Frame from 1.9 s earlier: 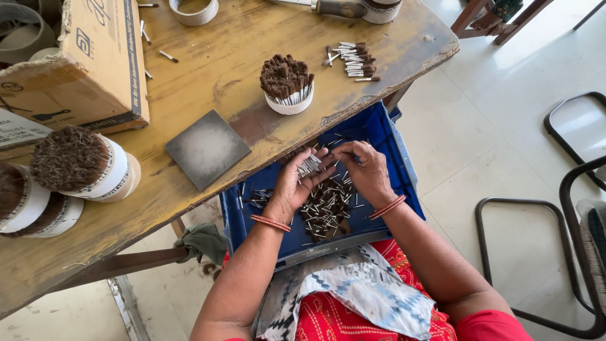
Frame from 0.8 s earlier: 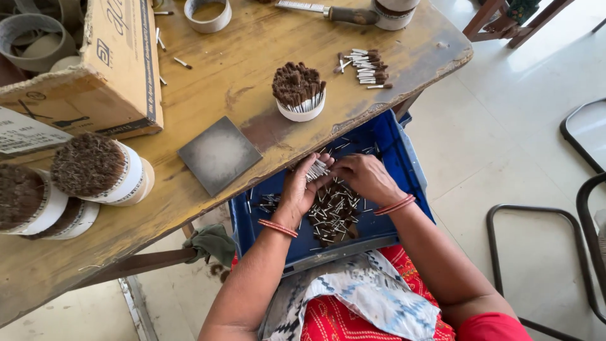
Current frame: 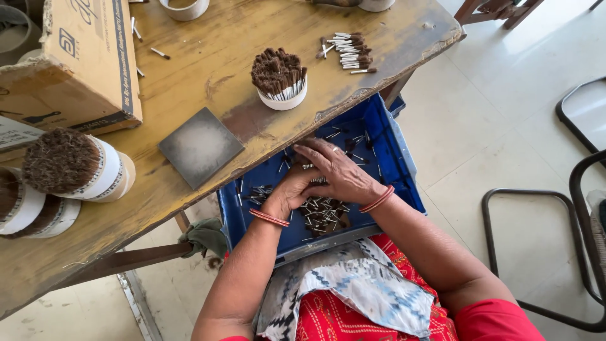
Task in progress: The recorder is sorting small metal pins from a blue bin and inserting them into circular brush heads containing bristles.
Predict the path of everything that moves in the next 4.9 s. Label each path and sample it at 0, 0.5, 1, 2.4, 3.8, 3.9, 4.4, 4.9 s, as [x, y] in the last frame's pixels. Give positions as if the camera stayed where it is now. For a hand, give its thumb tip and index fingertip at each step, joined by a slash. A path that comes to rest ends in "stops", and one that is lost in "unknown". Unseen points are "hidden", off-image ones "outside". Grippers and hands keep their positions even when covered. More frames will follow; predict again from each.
large bundle of bristle-tipped metal pins: [312, 172] [308, 159] [319, 164] [323, 160] [309, 158] [315, 160] [311, 162] [317, 147]
left hand: [326, 171]/[327, 156] [317, 166]/[309, 153] [327, 170]/[314, 138] [331, 174]/[320, 150] [319, 154]/[322, 151] [322, 157]/[325, 151] [332, 173]/[333, 155] [330, 156]/[303, 100]
right hand: [308, 193]/[296, 149] [324, 183]/[321, 150] [322, 152]/[319, 149] [321, 170]/[317, 149] [327, 157]/[328, 148] [317, 166]/[321, 136] [309, 182]/[295, 146] [326, 162]/[307, 136]

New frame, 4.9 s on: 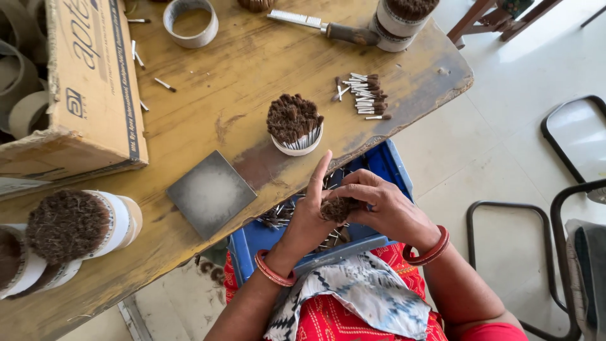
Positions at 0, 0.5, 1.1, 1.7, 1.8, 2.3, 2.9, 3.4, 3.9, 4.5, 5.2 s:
large bundle of bristle-tipped metal pins: [338, 207] [280, 167] [275, 151] [287, 165] [287, 161] [295, 169] [311, 145] hidden hidden hidden hidden
left hand: [350, 215]/[326, 157] [297, 161]/[291, 145] [290, 141]/[288, 123] [309, 162]/[310, 153] [310, 165]/[310, 154] [310, 169]/[295, 140] [328, 156]/[270, 99] [323, 151]/[281, 103] [327, 156]/[275, 103] [329, 147]/[271, 98] [318, 145]/[287, 112]
right hand: [347, 223]/[330, 197] [316, 146]/[312, 136] [312, 158]/[305, 138] [307, 157]/[299, 149] [297, 177]/[282, 148] [292, 202]/[281, 175] [317, 149]/[312, 144] [328, 158]/[307, 150] [300, 167]/[299, 97] [375, 130]/[362, 87] [368, 113]/[368, 106]

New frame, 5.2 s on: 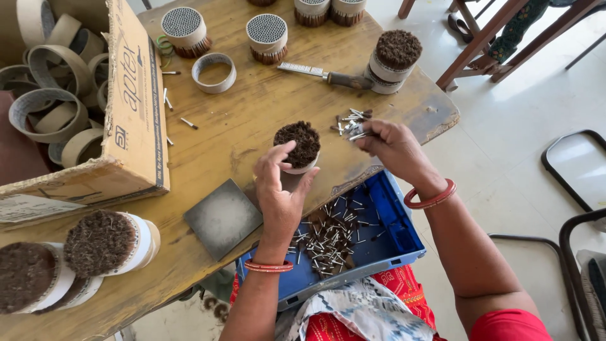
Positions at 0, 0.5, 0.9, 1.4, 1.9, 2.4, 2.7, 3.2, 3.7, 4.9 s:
bunch of bristle-tipped metal pins: [364, 132] [312, 170] [337, 160] [309, 169] hidden hidden hidden hidden hidden hidden
small bunch of bristle-tipped metal pins: [352, 119] [352, 119] [352, 119] [352, 119] [352, 119] [352, 119] [352, 123] [354, 139] [312, 166] [312, 164]
left hand: [318, 170]/[288, 142] [314, 171]/[307, 164] [302, 166]/[285, 143] [322, 180]/[282, 132] [324, 181]/[285, 133] [325, 175]/[280, 133] [321, 169]/[273, 131] [313, 164]/[283, 138] [312, 169]/[307, 160] [323, 173]/[276, 129]
right hand: [362, 139]/[361, 132] [311, 190]/[304, 158] [340, 159]/[330, 150] [326, 177]/[306, 167] [329, 179]/[313, 175] [304, 190]/[295, 134] [352, 147]/[361, 100] [362, 142]/[363, 135] [321, 169]/[318, 159] [326, 171]/[313, 168]

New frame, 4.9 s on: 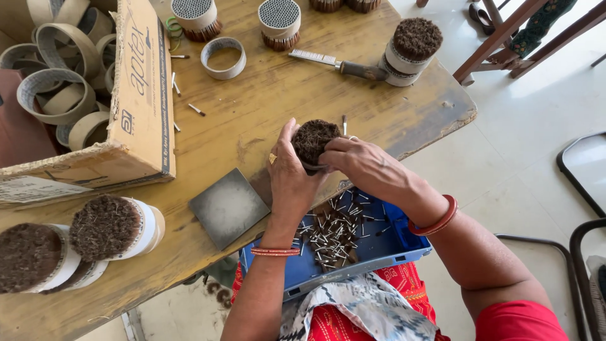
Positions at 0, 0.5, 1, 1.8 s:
left hand: [334, 168]/[289, 122] [331, 164]/[285, 126] [346, 208]/[303, 164] [307, 235]/[298, 210]
right hand: [337, 167]/[324, 163] [309, 188]/[298, 133] [350, 170]/[344, 147] [351, 230]/[331, 225]

